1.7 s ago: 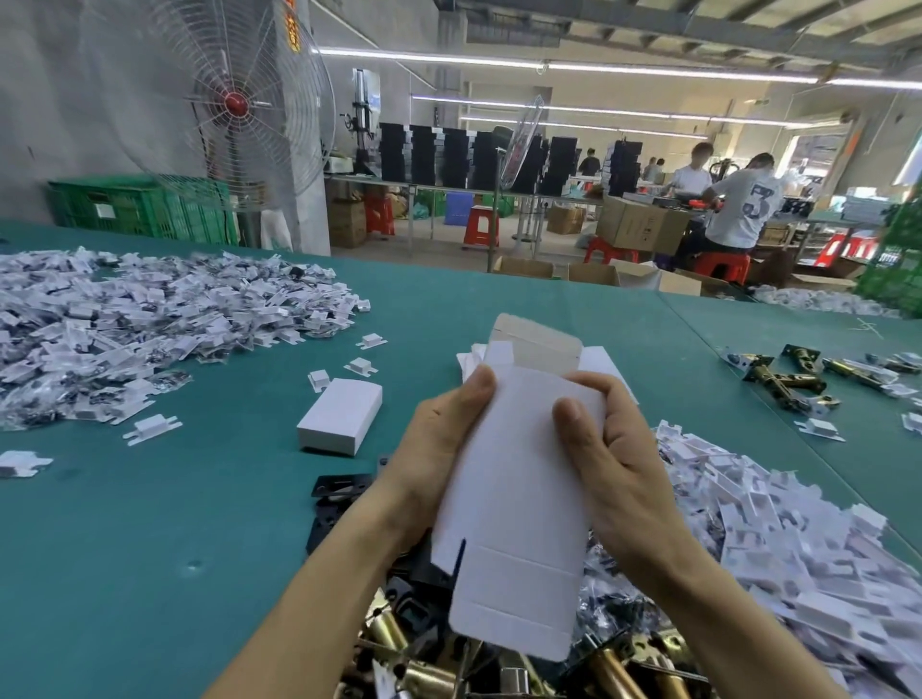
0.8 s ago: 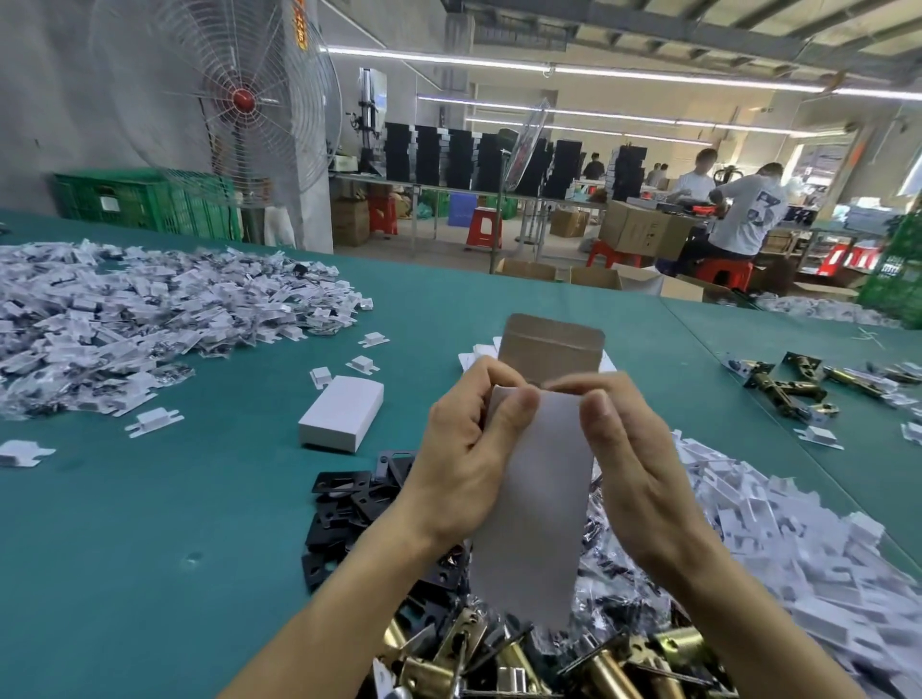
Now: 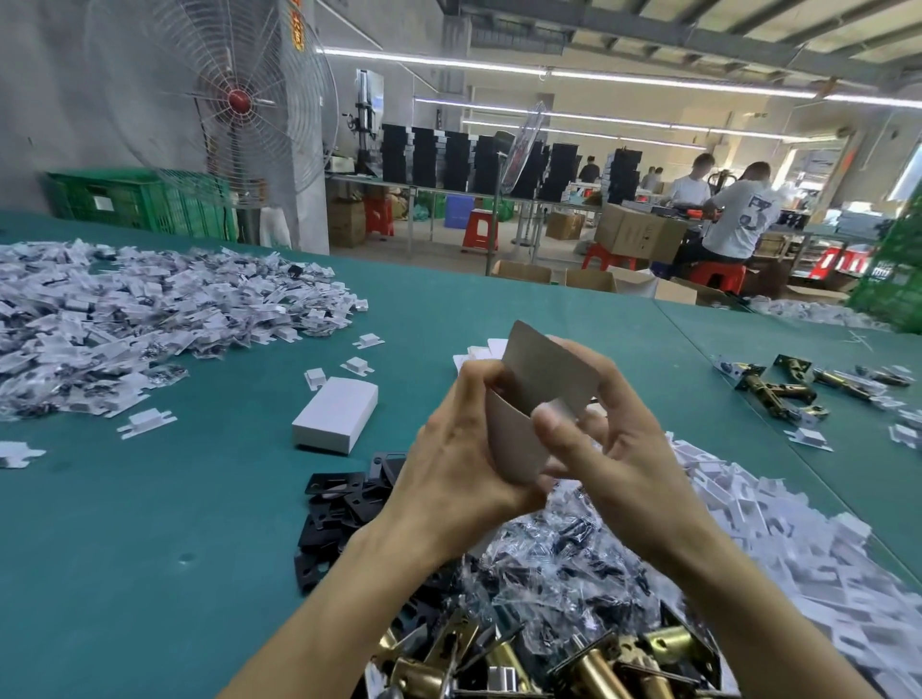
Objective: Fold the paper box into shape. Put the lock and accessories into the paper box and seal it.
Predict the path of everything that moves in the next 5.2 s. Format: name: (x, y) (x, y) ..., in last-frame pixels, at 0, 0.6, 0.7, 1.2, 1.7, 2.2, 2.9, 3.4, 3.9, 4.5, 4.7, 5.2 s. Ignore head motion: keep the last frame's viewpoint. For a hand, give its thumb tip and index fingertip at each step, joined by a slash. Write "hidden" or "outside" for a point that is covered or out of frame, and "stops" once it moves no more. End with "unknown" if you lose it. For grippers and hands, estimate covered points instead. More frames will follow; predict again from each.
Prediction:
white paper box: (530, 418) (516, 430) (520, 432) (523, 434) (511, 426) (514, 423) (553, 378) (435, 397) (369, 358) (349, 342) (345, 341) (483, 410)
brass door latch: hidden hidden hidden hidden hidden hidden hidden hidden hidden hidden (401, 546) (570, 339)
left hand: (555, 478)/(518, 384) (546, 487)/(505, 373) (546, 489)/(510, 370) (539, 496)/(514, 368) (539, 472)/(510, 359) (549, 468)/(518, 358) (547, 401)/(466, 351) (453, 378)/(451, 372) (395, 349)/(379, 337) (392, 342)/(358, 317) (385, 339)/(351, 317) (511, 459)/(500, 380)
right hand: (534, 414)/(535, 350) (544, 414)/(536, 390) (545, 411)/(537, 394) (547, 408)/(564, 420) (559, 431)/(536, 392) (549, 434)/(542, 412) (583, 407)/(620, 335) (501, 517)/(493, 474) (368, 585)/(380, 584) (357, 585)/(357, 556) (376, 530)/(399, 493) (585, 324)/(617, 277)

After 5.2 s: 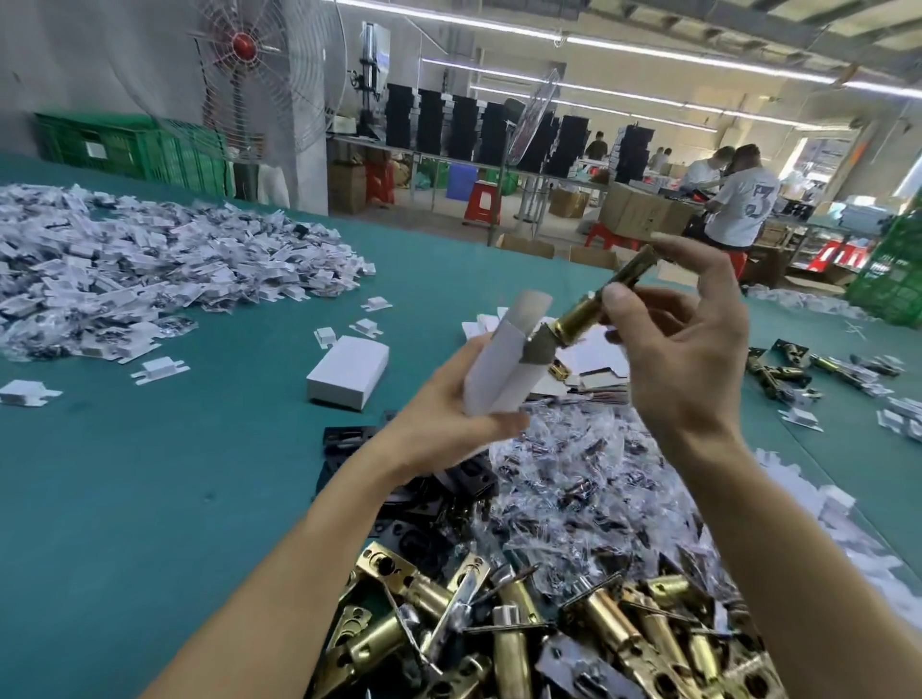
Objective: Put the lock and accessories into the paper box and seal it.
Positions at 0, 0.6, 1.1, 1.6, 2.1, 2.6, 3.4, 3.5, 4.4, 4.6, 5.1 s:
white paper box: (504, 368) (503, 357) (485, 345) (471, 327) (491, 348) (505, 363) (444, 316) (444, 317) (460, 316) stops
brass door latch: (598, 300) (536, 301) (517, 315) (498, 329) (481, 341) hidden hidden hidden hidden hidden hidden
black strike plate: hidden hidden hidden hidden hidden hidden hidden hidden (494, 475) (487, 500) (480, 507)
left hand: (529, 415)/(522, 340) (530, 407)/(526, 352) (525, 384)/(507, 353) (525, 369)/(510, 332) (549, 416)/(517, 364) (541, 416)/(508, 345) (475, 365)/(452, 345) (475, 364)/(451, 340) (494, 370)/(468, 336) stops
right hand: (614, 286)/(651, 239) (534, 298)/(554, 280) (689, 408)/(663, 395) (715, 440)/(690, 417) (622, 262)/(630, 235) (529, 305)/(530, 315) (453, 482)/(463, 472) (471, 472)/(468, 472) (505, 444)/(492, 449) (489, 481)/(479, 471) (475, 528)/(470, 482)

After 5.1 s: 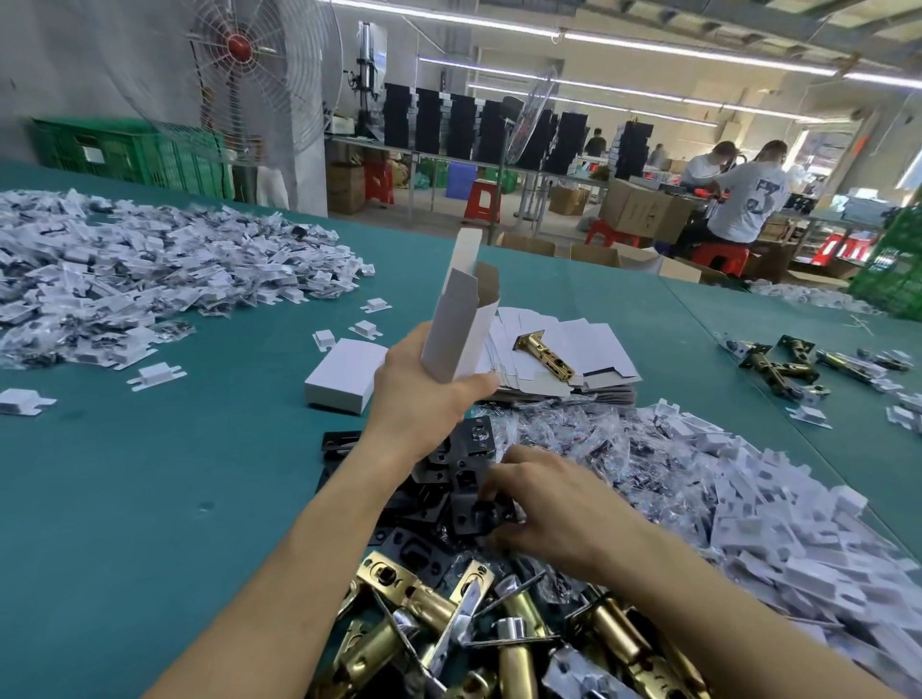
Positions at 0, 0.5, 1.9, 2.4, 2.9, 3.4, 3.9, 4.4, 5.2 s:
white paper box: (461, 321) (466, 323) (470, 328) (488, 358) (494, 357) (504, 356) (489, 359) (517, 375) (517, 391)
black strike plate: (483, 513) (496, 516) (544, 525) (600, 338) (505, 343) hidden hidden hidden hidden
small clear bag of screws: hidden hidden hidden hidden hidden hidden (604, 534) (557, 321) hidden
left hand: (498, 375)/(471, 340) (502, 378)/(474, 342) (508, 382)/(481, 342) (509, 421)/(497, 396) (532, 414)/(514, 391) (525, 415)/(515, 392) (524, 388)/(516, 374) (532, 445)/(530, 415) (543, 443)/(548, 410)
right hand: (478, 535)/(473, 487) (479, 546)/(490, 504) (522, 533)/(542, 530) (612, 348)/(609, 326) (524, 330)/(517, 326) (546, 297)/(532, 305) (602, 512)/(606, 517) (572, 310)/(546, 294) (544, 356)/(539, 359)

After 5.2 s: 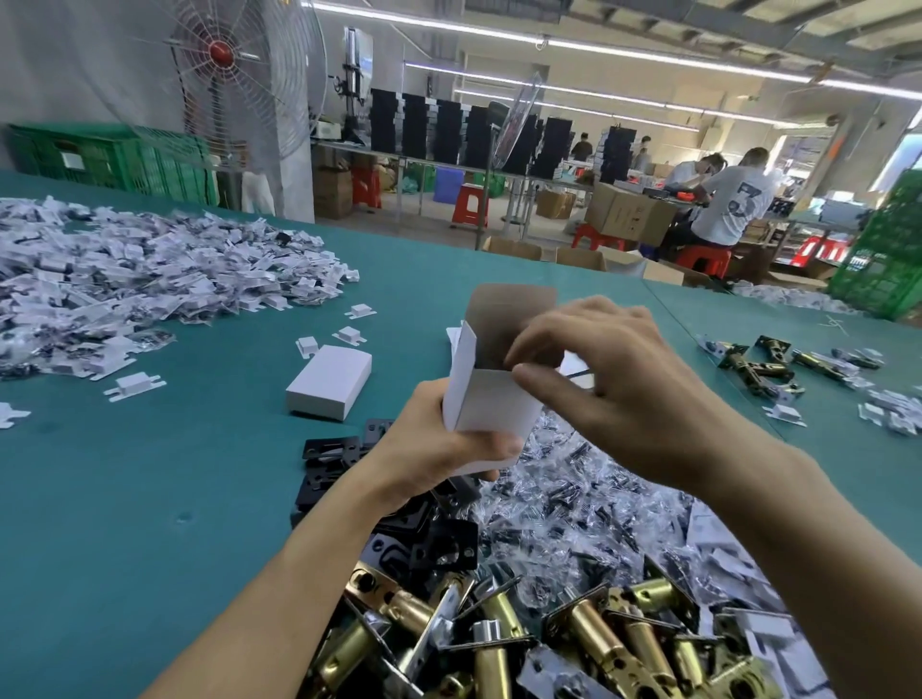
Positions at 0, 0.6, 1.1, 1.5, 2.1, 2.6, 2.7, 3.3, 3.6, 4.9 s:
white paper box: (494, 396) (525, 439) (549, 476) stops
left hand: (520, 447)/(524, 414) (543, 472)/(555, 433) (533, 458)/(533, 410) (536, 462)/(538, 441) (537, 444)/(514, 418) (526, 424)/(530, 410) (523, 423)/(529, 411) (535, 458)/(529, 419) stops
right hand: (517, 362)/(512, 365) (552, 440)/(552, 396) (572, 459)/(561, 432) (564, 453)/(580, 393) (561, 447)/(559, 417) (564, 432)/(568, 422) (562, 430)/(565, 421) (568, 427)/(574, 430) (574, 438)/(575, 433) (570, 435)/(548, 429)

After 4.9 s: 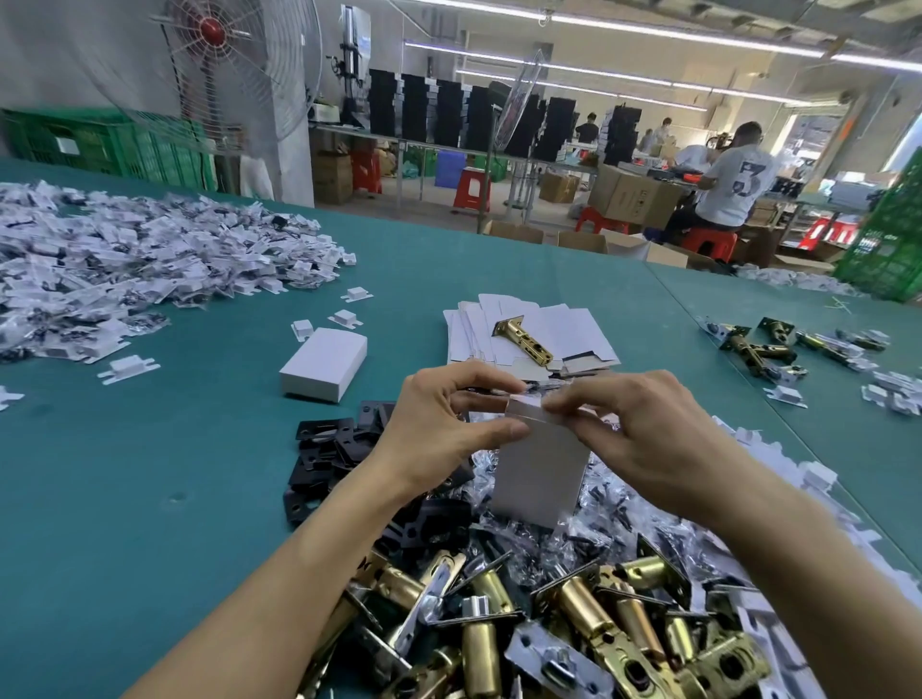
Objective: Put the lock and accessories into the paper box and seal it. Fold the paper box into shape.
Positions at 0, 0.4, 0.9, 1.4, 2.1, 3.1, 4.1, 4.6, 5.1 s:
white paper box: (540, 461) (539, 463) (543, 413) (451, 345) (335, 340) (327, 340) stops
brass door latch: (524, 340) (524, 340) (524, 340) (524, 340) (521, 337) (549, 330) (565, 316) (539, 331) (540, 326)
white paper box: hidden hidden hidden hidden hidden (508, 326) (498, 299) (531, 292) (532, 286)
left hand: (528, 431)/(523, 391) (527, 433)/(526, 408) (530, 416)/(518, 371) (422, 329)/(407, 324) (352, 347)/(291, 338) (537, 374)/(518, 362) (468, 319)/(473, 326) (474, 312)/(476, 321) (441, 297)/(444, 305)
right hand: (562, 413)/(541, 408) (567, 440)/(542, 416) (580, 387)/(574, 351) (500, 352)/(497, 336) (536, 355)/(529, 329) (565, 346)/(559, 334) (577, 339)/(577, 328) (555, 356)/(546, 339) (615, 346)/(612, 316)

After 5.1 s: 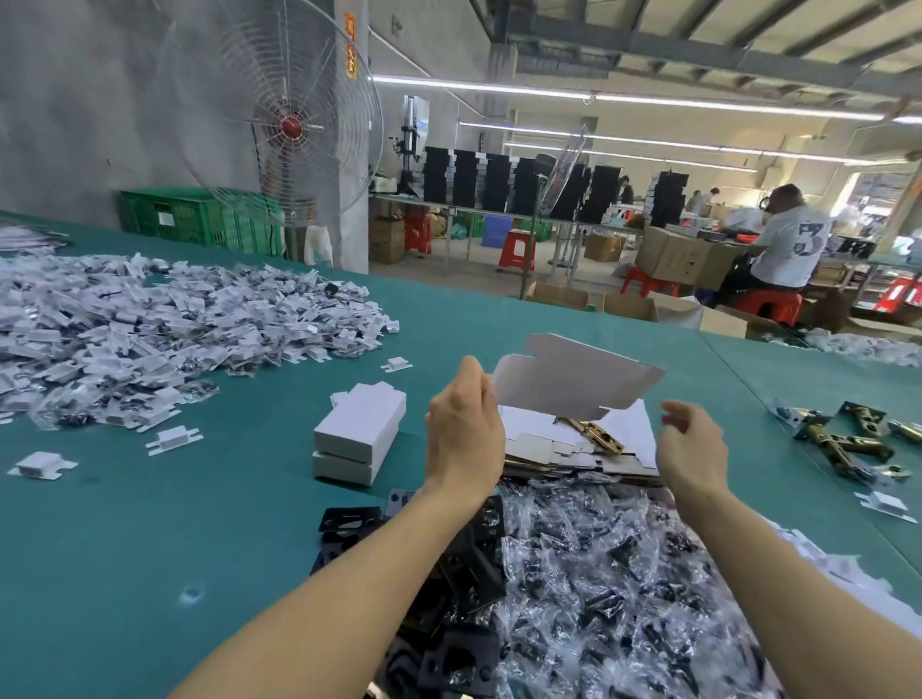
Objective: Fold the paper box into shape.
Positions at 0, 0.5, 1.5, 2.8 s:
white paper box: (573, 379) (575, 469) (532, 465) (534, 493)
left hand: (476, 386)/(479, 396) (538, 465)/(487, 370) (587, 541)/(543, 401) (559, 555)/(547, 407)
right hand: (669, 440)/(665, 405) (637, 439)/(636, 425) (591, 469)/(577, 447) (560, 482)/(556, 458)

